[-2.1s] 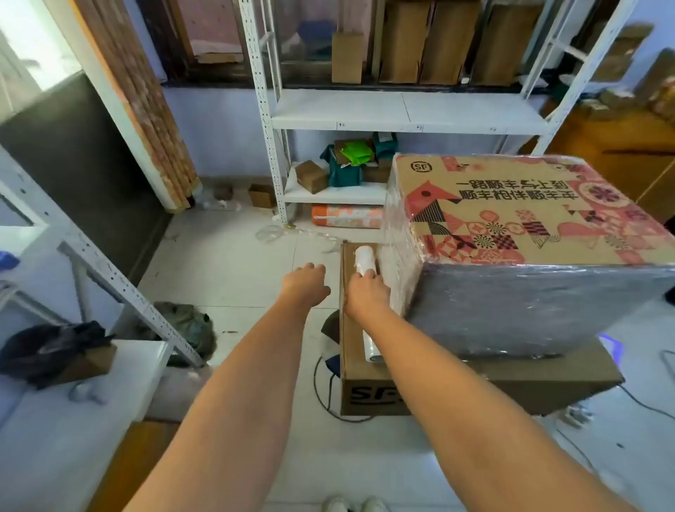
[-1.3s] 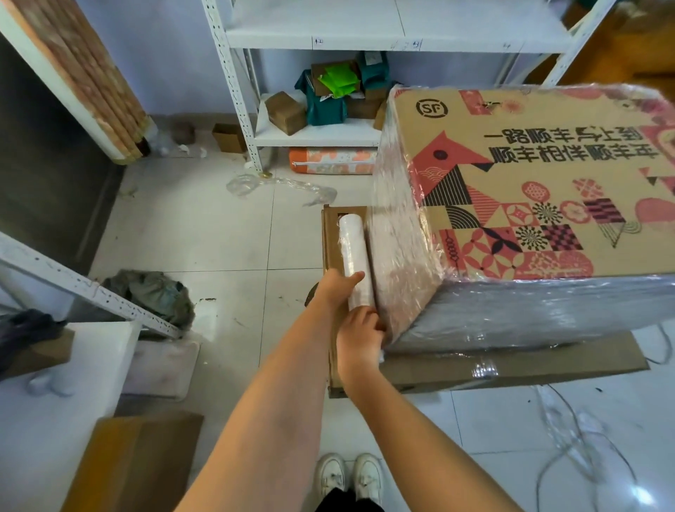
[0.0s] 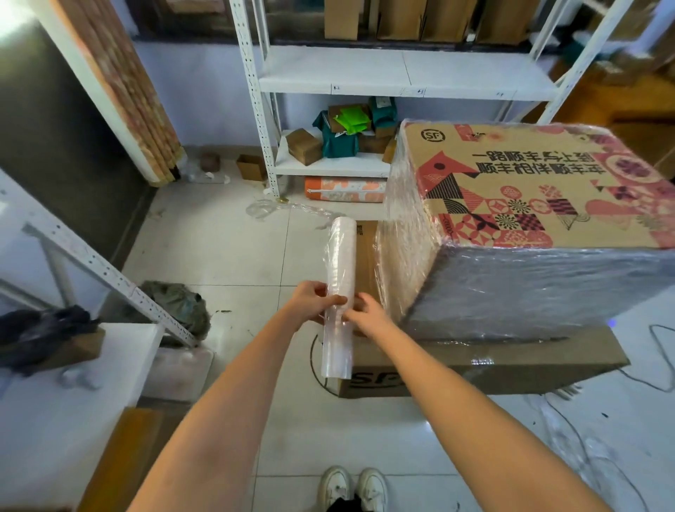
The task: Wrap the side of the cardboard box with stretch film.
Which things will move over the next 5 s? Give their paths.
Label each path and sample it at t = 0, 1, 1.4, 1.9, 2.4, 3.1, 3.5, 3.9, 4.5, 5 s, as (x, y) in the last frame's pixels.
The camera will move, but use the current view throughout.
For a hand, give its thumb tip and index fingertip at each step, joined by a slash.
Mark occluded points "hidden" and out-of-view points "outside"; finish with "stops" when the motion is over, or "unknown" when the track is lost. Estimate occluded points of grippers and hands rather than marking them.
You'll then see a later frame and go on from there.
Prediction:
roll of clear stretch film: (340, 298) (469, 379) (557, 390) (522, 358) (509, 335) (502, 328) (495, 323) (495, 320) (492, 317) (505, 329)
left hand: (345, 301)/(335, 301) (458, 335)/(461, 337) (535, 329)/(547, 339) (515, 279)/(515, 286) (446, 255)/(459, 263) (425, 243)/(432, 247) (423, 236)/(426, 239) (427, 232)/(419, 232) (452, 222)/(452, 212) (400, 262)/(402, 256)
right hand: (338, 310)/(350, 291) (445, 405)/(433, 331) (585, 384)/(497, 342) (504, 372)/(486, 306) (491, 322)/(490, 291) (517, 293)/(482, 274) (503, 273)/(503, 271) (504, 270)/(505, 268) (491, 279)/(496, 276) (514, 273)/(507, 262)

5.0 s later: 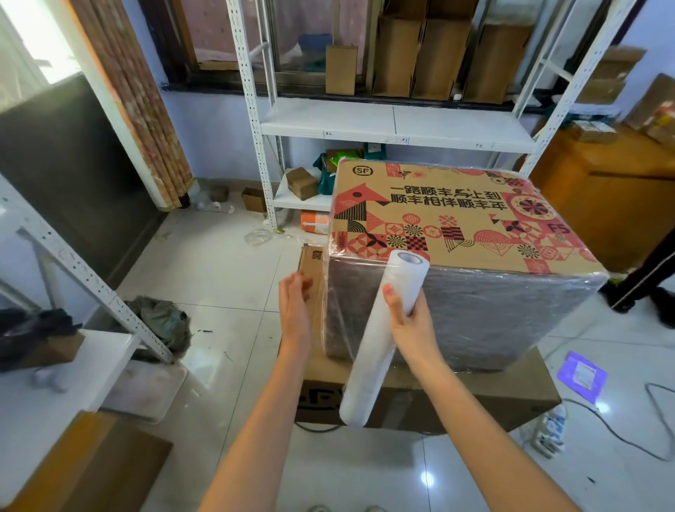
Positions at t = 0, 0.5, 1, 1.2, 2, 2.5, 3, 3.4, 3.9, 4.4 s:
roll of clear stretch film: (381, 337) (377, 339) (380, 339) (378, 339) (383, 327) (382, 325) (377, 321) stops
left hand: (300, 272)/(308, 269) (351, 350)/(367, 353) (341, 359)/(351, 369) (331, 353)/(340, 363) (314, 338)/(330, 332) (322, 318)/(323, 318) (326, 303)/(324, 302) (313, 299)/(305, 283) (329, 289)/(327, 278) (331, 248)/(331, 245)
right hand: (383, 284)/(395, 279) (381, 283)/(392, 280) (381, 280)/(390, 278) (380, 281)/(389, 276) (374, 284)/(396, 286) (374, 283)/(398, 285) (370, 283)/(397, 290) stops

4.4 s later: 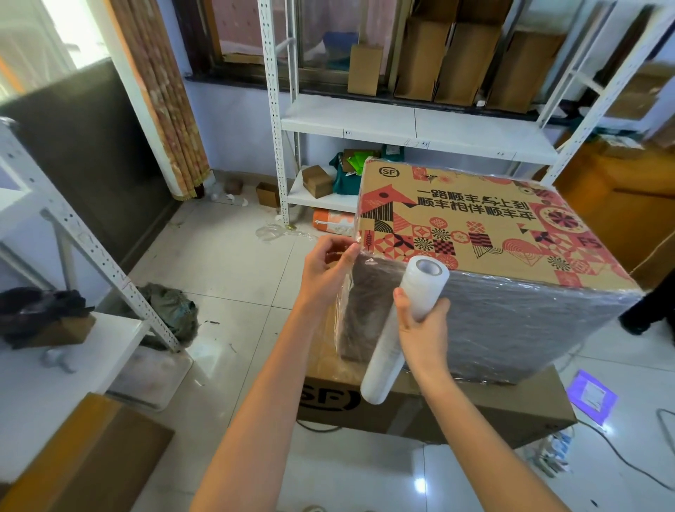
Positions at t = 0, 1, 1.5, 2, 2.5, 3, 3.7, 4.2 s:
left hand: (357, 249)/(357, 246) (345, 239)/(345, 241) (354, 237)/(349, 239) (370, 267)/(349, 245) (359, 249)/(351, 221) (340, 306)/(344, 301) (343, 343)/(347, 346) (335, 335)/(334, 337)

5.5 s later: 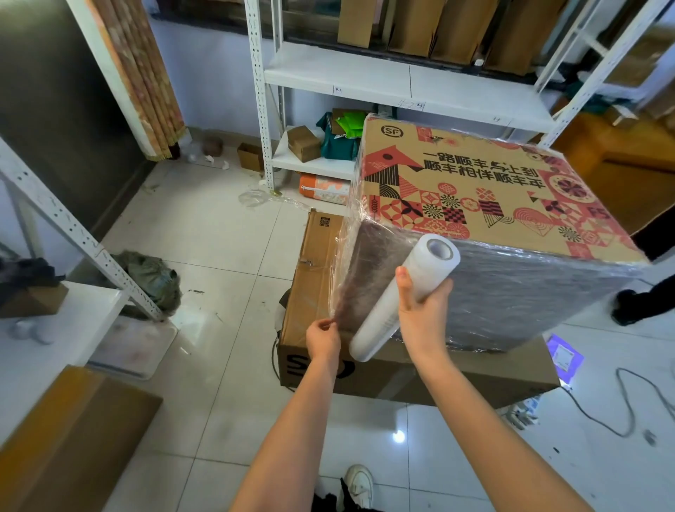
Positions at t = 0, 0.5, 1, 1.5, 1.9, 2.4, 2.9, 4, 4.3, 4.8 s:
roll of clear stretch film: (397, 298) (397, 296) (399, 296) (396, 298) (395, 299) (396, 298) (402, 312) (431, 318) (426, 317) (431, 335)
left hand: (334, 325)/(334, 322) (327, 318)/(328, 319) (333, 298)/(344, 298) (344, 258)/(354, 267) (318, 289)/(313, 297) (385, 239)/(348, 208) (385, 200)/(390, 208) (378, 209)/(381, 215) stops
right hand: (397, 268)/(424, 271) (397, 269)/(423, 269) (395, 268)/(424, 271) (395, 268)/(423, 271) (395, 269)/(421, 272) (380, 298)/(418, 276) (379, 294)/(415, 274) (410, 315)/(457, 297) (395, 309)/(448, 295) (400, 342)/(442, 311)

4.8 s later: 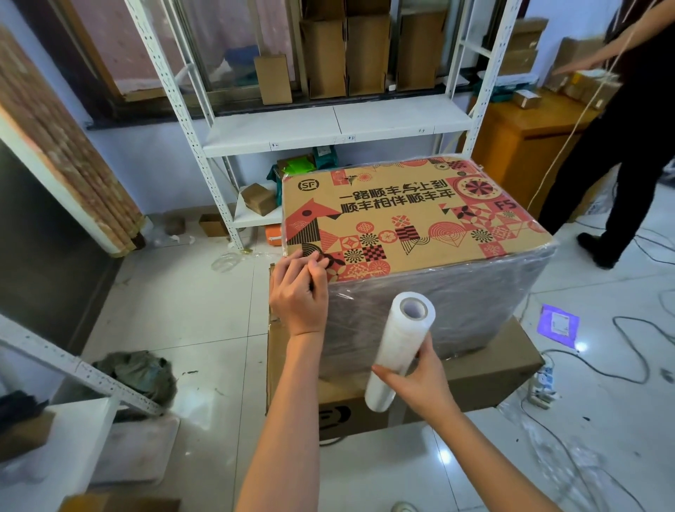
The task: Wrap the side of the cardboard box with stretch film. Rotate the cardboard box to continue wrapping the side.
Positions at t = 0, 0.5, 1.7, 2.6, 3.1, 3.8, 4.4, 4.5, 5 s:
roll of clear stretch film: (395, 352) (422, 335) (446, 333) (468, 329) (467, 320) (477, 319) stops
left hand: (306, 254)/(318, 257) (306, 253)/(320, 257) (304, 254)/(318, 257) (303, 255)/(317, 258) (326, 260)/(319, 247) (396, 273)/(384, 251) (383, 332)/(418, 321) (382, 341)/(413, 334) (372, 369)/(406, 361)
right hand: (371, 368)/(398, 326) (390, 333)/(437, 311) (416, 343)/(439, 308) (449, 329)/(466, 317) (445, 319)/(491, 287) (461, 296)/(467, 253) (462, 290)/(468, 253) (462, 294)/(468, 255) (459, 297)/(482, 253)

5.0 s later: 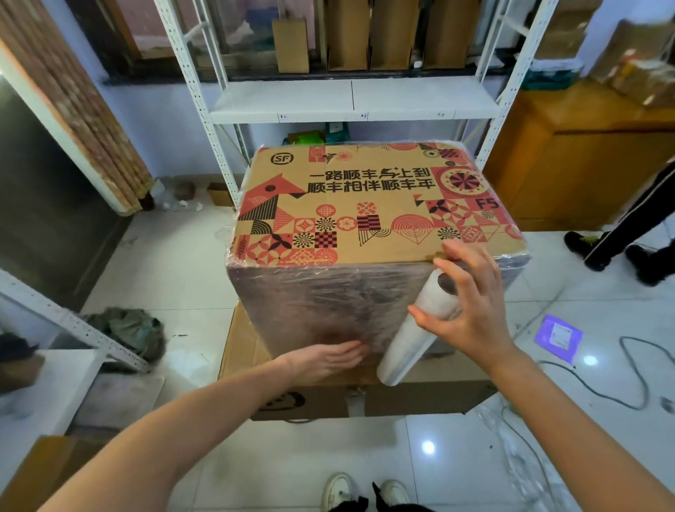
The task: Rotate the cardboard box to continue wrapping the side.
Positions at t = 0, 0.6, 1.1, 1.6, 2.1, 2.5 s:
roll of clear stretch film: (419, 327) (421, 321) (421, 335) (421, 338) (451, 323) (443, 328)
left hand: (326, 361)/(362, 358) (338, 346)/(377, 342) (329, 349)/(367, 348) (325, 349)/(363, 344) (324, 343)/(362, 334) (331, 354)/(359, 354)
right hand: (409, 301)/(438, 255) (396, 340)/(423, 316) (391, 352)/(417, 315) (398, 360)/(412, 317) (419, 331)/(462, 309) (409, 340)/(447, 319)

